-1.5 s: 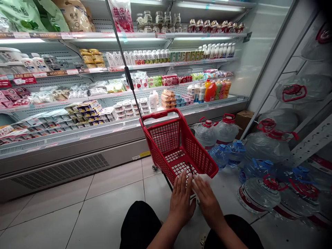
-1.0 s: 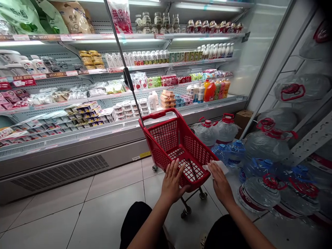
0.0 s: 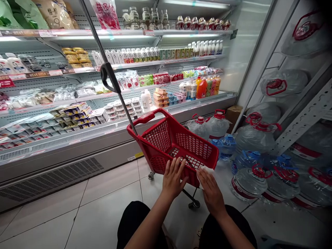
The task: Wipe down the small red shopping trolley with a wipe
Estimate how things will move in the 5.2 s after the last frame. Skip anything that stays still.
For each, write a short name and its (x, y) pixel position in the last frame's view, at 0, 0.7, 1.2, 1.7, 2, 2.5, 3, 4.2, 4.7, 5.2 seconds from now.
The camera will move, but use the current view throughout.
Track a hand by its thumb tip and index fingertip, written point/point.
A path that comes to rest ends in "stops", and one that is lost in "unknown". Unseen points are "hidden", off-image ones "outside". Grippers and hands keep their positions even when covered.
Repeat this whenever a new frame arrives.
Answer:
white wipe: (206, 172) (195, 161) (201, 159) (198, 160) (187, 158) (169, 155) (190, 157) (190, 163) (176, 163) (176, 162)
left hand: (189, 177)/(186, 161) (179, 173)/(179, 157) (173, 168)/(170, 155) (165, 165)/(164, 153) (171, 170)/(167, 152) (176, 174)/(166, 152) (166, 169)/(162, 154) (168, 171)/(164, 155) (166, 171)/(164, 156) (172, 172)/(170, 158)
right hand: (206, 187)/(198, 173) (194, 173)/(184, 160) (195, 169)/(190, 156) (196, 169)/(190, 156) (158, 172)/(154, 158) (165, 168)/(160, 155) (187, 166)/(183, 154) (190, 169)/(186, 157) (175, 172)/(171, 160) (176, 171)/(171, 159)

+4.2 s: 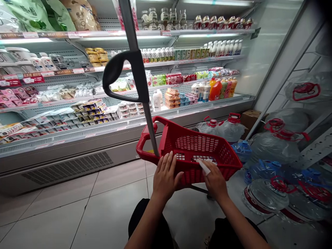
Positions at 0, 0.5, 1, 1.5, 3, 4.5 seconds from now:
small red shopping trolley: (189, 153) (188, 152) (184, 152) (182, 152) (179, 151) (191, 149)
white wipe: (204, 165) (189, 164) (189, 163) (220, 170) (206, 170) (198, 175)
left hand: (181, 171)/(178, 155) (179, 171)/(178, 155) (185, 173)/(183, 158) (181, 170)/(179, 157) (182, 168)/(181, 155) (195, 175)/(194, 160)
right hand: (204, 172)/(200, 159) (188, 173)/(185, 160) (189, 172)/(185, 159) (215, 176)/(214, 164) (205, 177)/(202, 164) (199, 190)/(195, 176)

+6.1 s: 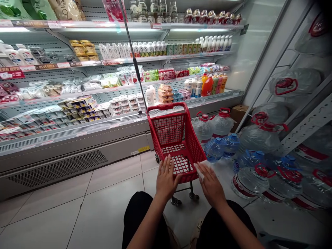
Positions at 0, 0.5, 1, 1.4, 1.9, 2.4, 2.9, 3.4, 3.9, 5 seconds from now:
small red shopping trolley: (175, 142) (172, 143) (170, 142) (168, 143) (168, 145) (172, 144) (171, 142) (168, 140) (169, 143) (173, 148)
white wipe: (202, 168) (204, 164) (185, 173) (190, 171) (188, 176) (189, 168) (179, 166) (164, 169) (168, 162) (202, 149)
left hand: (181, 175)/(175, 159) (184, 184)/(181, 167) (181, 185)/(178, 169) (174, 183)/(172, 168) (163, 178)/(159, 164) (171, 182)/(169, 167) (169, 179)/(168, 166) (164, 178)/(158, 164) (158, 175)/(150, 162) (170, 174)/(167, 159)
right hand: (200, 179)/(196, 166) (204, 172)/(199, 161) (190, 185)/(180, 173) (191, 179)/(183, 170) (194, 180)/(183, 174) (196, 175)/(186, 171) (185, 171)/(175, 167) (169, 172)/(159, 168) (172, 164)/(162, 159) (208, 154)/(197, 146)

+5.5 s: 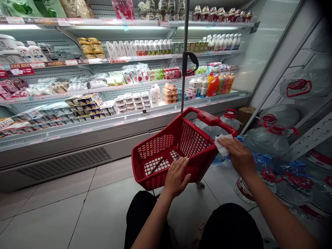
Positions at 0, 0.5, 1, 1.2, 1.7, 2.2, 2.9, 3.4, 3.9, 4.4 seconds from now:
small red shopping trolley: (180, 148) (182, 148) (181, 147) (181, 147) (184, 148) (184, 147) (182, 143) (180, 141) stops
white wipe: (223, 144) (225, 152) (210, 155) (228, 146) (225, 149) (216, 150) (206, 146) (195, 147) (188, 152) (181, 166)
left hand: (188, 174)/(188, 159) (196, 173)/(195, 157) (197, 173)/(195, 156) (199, 174)/(196, 156) (191, 178)/(187, 160) (183, 175)/(181, 159) (175, 175)/(172, 160) (172, 176)/(167, 161) (169, 179)/(169, 165) (168, 183)/(170, 169)
right hand: (231, 149)/(217, 139) (237, 158)/(222, 147) (221, 161)/(207, 151) (235, 153)/(220, 142) (232, 155)/(219, 144) (224, 156)/(213, 146) (212, 152)/(202, 143) (202, 151)/(193, 144) (194, 156)/(185, 150) (190, 169)/(179, 163)

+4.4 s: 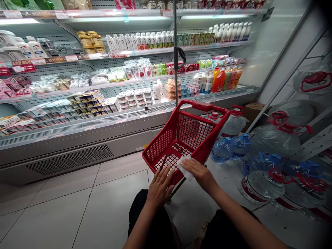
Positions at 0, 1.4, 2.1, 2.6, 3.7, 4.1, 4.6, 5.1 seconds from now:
small red shopping trolley: (184, 140) (177, 138) (180, 140) (180, 141) (181, 137) (183, 141) (187, 143) (188, 145)
white wipe: (185, 166) (187, 163) (201, 171) (214, 170) (202, 167) (222, 169) (224, 177) (237, 172)
left hand: (171, 183)/(173, 169) (169, 169)/(171, 157) (175, 177)/(177, 164) (177, 181)/(182, 169) (187, 169)/(190, 161) (200, 181)/(204, 169) (201, 174)/(207, 162) (193, 169)/(198, 156)
right hand: (193, 169)/(183, 163) (198, 170)/(186, 160) (206, 180)/(196, 169) (223, 181)/(212, 168) (211, 177)/(200, 163) (230, 182)/(219, 167) (231, 189)/(219, 173) (236, 184)/(236, 168)

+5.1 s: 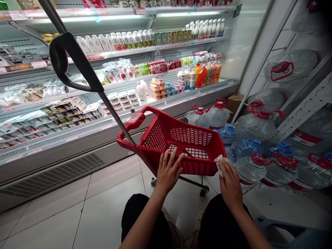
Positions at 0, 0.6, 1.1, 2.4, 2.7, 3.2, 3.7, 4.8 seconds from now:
white wipe: (220, 163) (199, 165) (215, 159) (184, 156) (194, 154) (154, 150) hidden (178, 159)
left hand: (180, 167)/(183, 154) (186, 171)/(188, 157) (188, 170)/(189, 156) (177, 167)/(176, 152) (166, 166)/(166, 152) (170, 167)/(168, 149) (164, 164)/(159, 147) (170, 167)/(166, 152)
right hand: (221, 174)/(219, 160) (203, 179)/(200, 165) (211, 171)/(213, 157) (183, 170)/(184, 154) (189, 166)/(191, 151) (160, 169)/(154, 156) (157, 169)/(152, 155) (178, 173)/(177, 158)

